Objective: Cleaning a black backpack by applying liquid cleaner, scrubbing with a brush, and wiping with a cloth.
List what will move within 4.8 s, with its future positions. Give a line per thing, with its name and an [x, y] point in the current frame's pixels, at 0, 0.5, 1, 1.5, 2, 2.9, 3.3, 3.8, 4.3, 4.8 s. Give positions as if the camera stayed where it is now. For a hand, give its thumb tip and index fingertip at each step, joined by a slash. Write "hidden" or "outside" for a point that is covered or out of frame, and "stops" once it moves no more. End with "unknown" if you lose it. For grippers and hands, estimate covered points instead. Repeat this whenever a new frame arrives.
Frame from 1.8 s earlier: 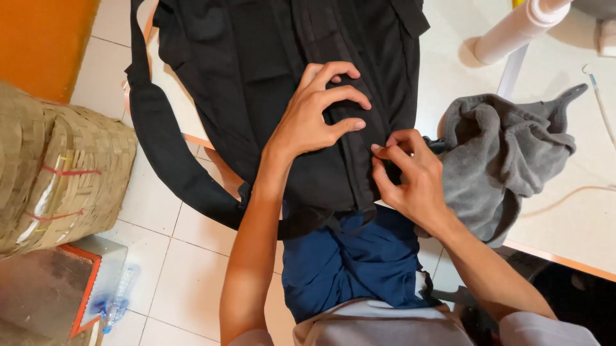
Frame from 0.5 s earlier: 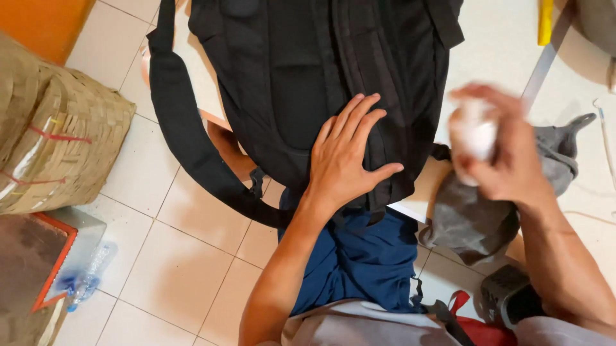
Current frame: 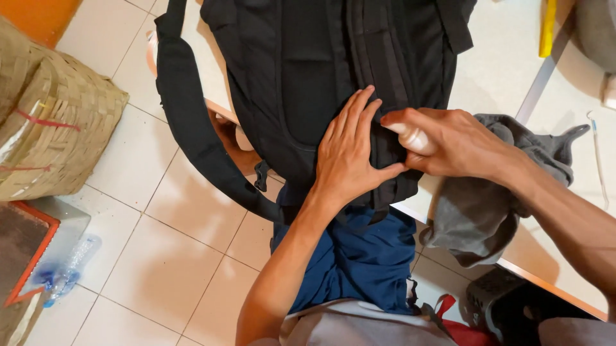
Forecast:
white foam pump bottle: [418, 140] [419, 155] [420, 187] [422, 178] [419, 173] [434, 153] [579, 76] [560, 81] stops
white-handled scrub brush: hidden hidden hidden hidden hidden hidden outside outside [578, 139] [433, 172]
left hand: [402, 163]/[379, 102] [405, 165]/[378, 102] [382, 210]/[382, 103] [382, 208]/[381, 101] [381, 214]/[381, 102] [382, 212]/[381, 103] [394, 204]/[387, 102] [404, 186]/[389, 99] [400, 188]/[381, 101] [400, 190]/[366, 104]
right hand: [411, 159]/[386, 125] [414, 172]/[387, 143] [414, 198]/[385, 180] [409, 192]/[387, 168] [408, 188]/[394, 166] [412, 164]/[405, 116] [558, 74]/outside outside unknown

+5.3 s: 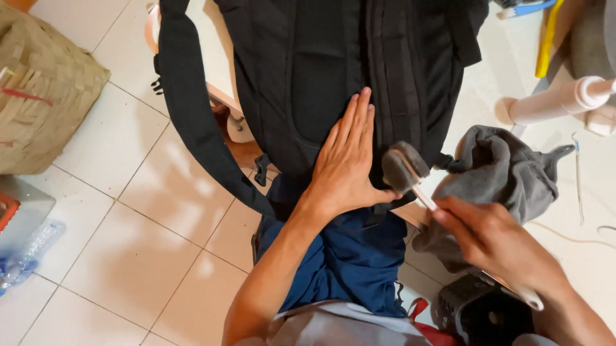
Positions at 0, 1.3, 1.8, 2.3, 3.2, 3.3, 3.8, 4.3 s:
white-handled scrub brush: [435, 209] [455, 205] [457, 164] [458, 163] [457, 175] [465, 136] [463, 131] [465, 113]
left hand: [401, 197]/[373, 104] [391, 111]/[385, 116] [391, 115]/[385, 122] [391, 115]/[385, 121] [390, 116]/[386, 118] [388, 115]/[387, 107] [384, 116]/[386, 98] [386, 116]/[386, 99]
right hand: [437, 213]/[438, 224] [458, 206]/[448, 193] [465, 179]/[451, 167] [464, 182]/[456, 184] [463, 177]/[477, 196] [474, 138]/[483, 156] [469, 140]/[485, 153] [468, 121]/[496, 136]

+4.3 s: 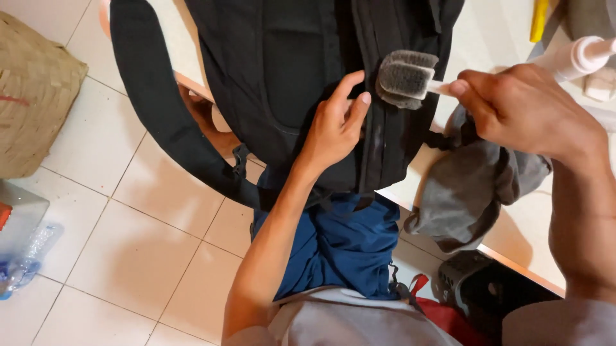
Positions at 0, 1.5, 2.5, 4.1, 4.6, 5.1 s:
white-handled scrub brush: [450, 90] [449, 111] [447, 151] hidden outside outside
right hand: [454, 99]/[484, 114] [457, 120]/[447, 100] [448, 163]/[438, 157] unknown

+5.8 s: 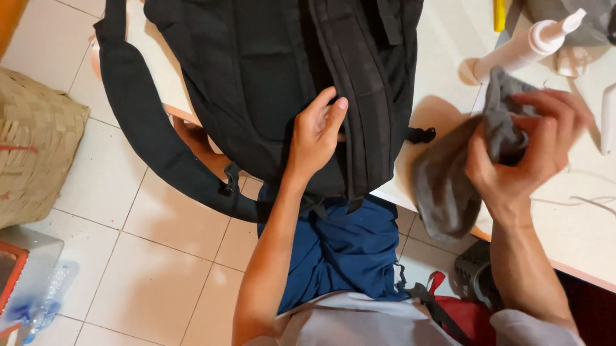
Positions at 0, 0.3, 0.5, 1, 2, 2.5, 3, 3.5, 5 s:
gray cleaning cloth: [474, 159] [414, 113] [407, 135] [453, 176] [498, 129] [513, 138] [392, 39] [343, 116] [423, 80]
left hand: [345, 102]/[355, 91] [338, 101]/[334, 120] [339, 105]/[344, 103] [335, 103]/[343, 103] [342, 100]/[337, 89] [453, 172]/[441, 131] [231, 123]/[294, 98] [255, 188]/[265, 169] [467, 31]/[472, 5]
right hand: [480, 125]/[505, 123] [362, 113]/[350, 95] [358, 161]/[346, 153] [435, 170]/[437, 160] [563, 105]/[557, 96] outside/[613, 58] [457, 74]/outside [415, 122]/[414, 84] [428, 122]/[456, 60]

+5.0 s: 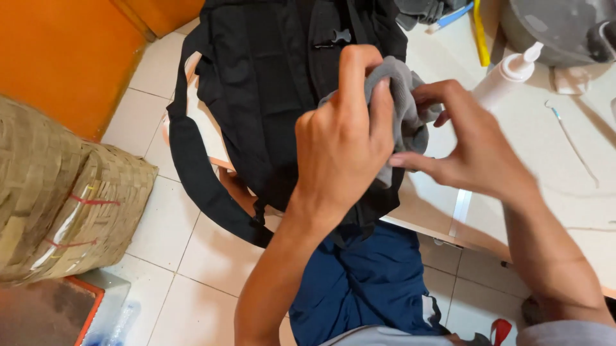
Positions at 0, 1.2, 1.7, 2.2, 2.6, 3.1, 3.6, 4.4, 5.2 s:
white foam pump bottle: [502, 81] [502, 81] [502, 81] [502, 81] [502, 81] [382, 91] [380, 97] [392, 118] [395, 124]
gray cleaning cloth: [397, 115] [431, 160] [559, 119] [463, 162] stops
left hand: [380, 85]/[375, 71] [418, 203]/[413, 175] [392, 177]/[399, 153] [350, 104]/[330, 77] [325, 71]/[327, 61] [327, 90]/[336, 81] [328, 90]/[332, 82] [327, 90]/[333, 83] [332, 88]/[333, 83]
right hand: [399, 146]/[415, 98] [448, 137]/[461, 62] [526, 150]/[562, 110] [514, 116]/[555, 75] [487, 84]/[533, 40] [386, 100]/[350, 69] [374, 103]/[352, 83] [390, 124]/[362, 108] [396, 134]/[362, 113]

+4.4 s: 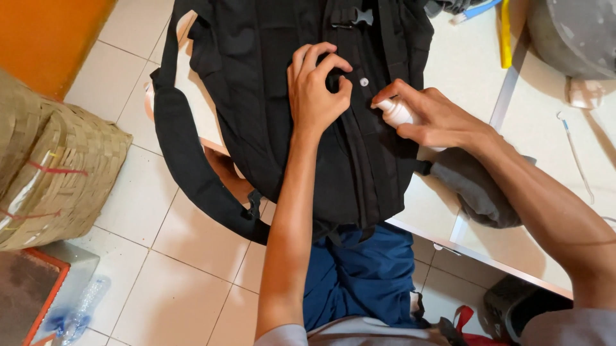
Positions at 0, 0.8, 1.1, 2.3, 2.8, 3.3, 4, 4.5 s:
white foam pump bottle: [404, 118] [407, 126] [407, 124] [493, 73] stops
white-handled scrub brush: outside outside outside outside outside [423, 75] [396, 103] [387, 98]
left hand: [340, 81]/[348, 74] [346, 79]/[348, 74] [346, 79]/[348, 74] [348, 66]/[331, 70] [353, 74]/[337, 56] [345, 76]/[328, 36] [341, 78]/[331, 49] [339, 80]/[332, 51]
right hand: [407, 127]/[378, 106] [412, 139]/[378, 112] [410, 136]/[378, 112] [578, 66]/outside outside [435, 114]/[432, 72] [405, 151]/[406, 106] [397, 143]/[399, 101]

